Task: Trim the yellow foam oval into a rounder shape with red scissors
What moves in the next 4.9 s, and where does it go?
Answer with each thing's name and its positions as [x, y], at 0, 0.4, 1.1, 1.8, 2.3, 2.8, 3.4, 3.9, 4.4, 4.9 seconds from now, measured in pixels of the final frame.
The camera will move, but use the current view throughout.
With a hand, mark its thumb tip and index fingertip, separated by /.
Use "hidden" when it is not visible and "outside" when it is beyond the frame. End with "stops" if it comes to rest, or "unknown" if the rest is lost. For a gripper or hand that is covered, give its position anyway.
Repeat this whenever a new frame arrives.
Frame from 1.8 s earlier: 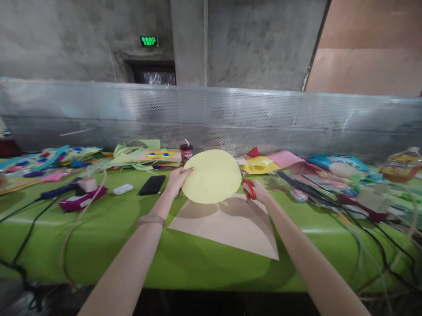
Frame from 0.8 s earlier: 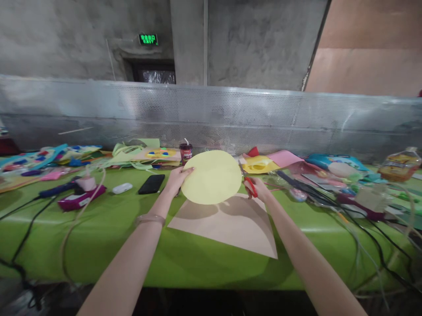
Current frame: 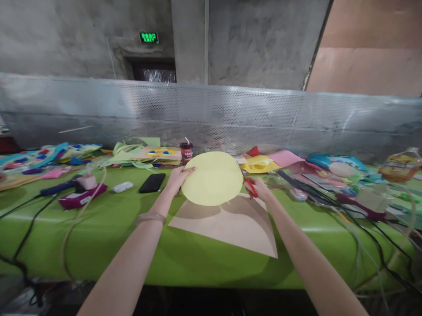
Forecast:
yellow foam oval: [212, 178] [211, 178] [211, 181] [211, 182] [210, 183] [212, 185] stops

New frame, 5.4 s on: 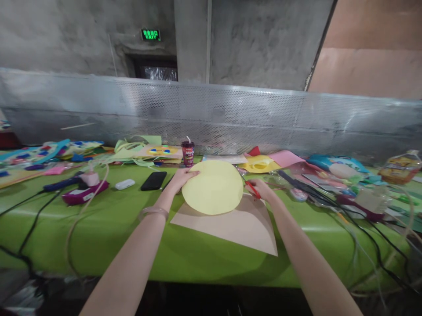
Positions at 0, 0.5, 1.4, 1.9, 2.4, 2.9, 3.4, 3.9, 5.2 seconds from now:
yellow foam oval: [213, 187] [213, 187] [218, 208] [222, 186] [218, 185] [217, 186] stops
red-handled scissors: [252, 189] [251, 188] [244, 180] [252, 177] [250, 184] stops
left hand: [201, 173]/[200, 172] [200, 173]/[199, 173] [211, 186]/[210, 187] [209, 175]/[209, 173] [204, 172]/[203, 172] stops
right hand: [246, 186]/[249, 191] [246, 186]/[250, 190] [238, 181]/[238, 185] [243, 177]/[245, 178] [245, 184]/[247, 187] [243, 186]/[247, 189] stops

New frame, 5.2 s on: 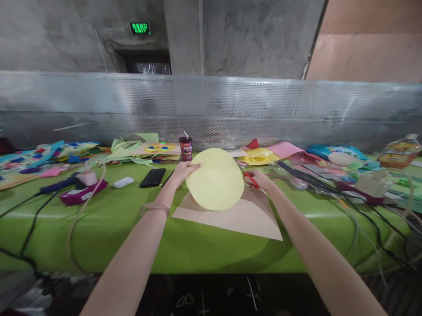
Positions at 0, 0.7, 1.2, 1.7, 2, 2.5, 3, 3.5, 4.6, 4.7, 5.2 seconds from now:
yellow foam oval: [215, 179] [216, 182] [216, 183] [216, 182] [216, 183] [216, 185] [215, 185] [216, 200] [215, 178] stops
left hand: [202, 166]/[202, 166] [203, 167]/[202, 167] [204, 168]/[203, 167] [203, 168]/[203, 167] [204, 168]/[203, 167] [204, 170]/[204, 169] [204, 170]/[204, 169] [208, 178]/[208, 179] [203, 166]/[202, 167] stops

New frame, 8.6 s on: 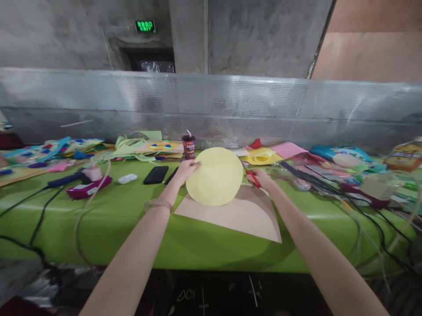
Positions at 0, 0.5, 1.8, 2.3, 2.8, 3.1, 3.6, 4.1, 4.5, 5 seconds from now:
yellow foam oval: [214, 176] [214, 176] [214, 179] [214, 181] [214, 181] [214, 182] [213, 181] [213, 184] stops

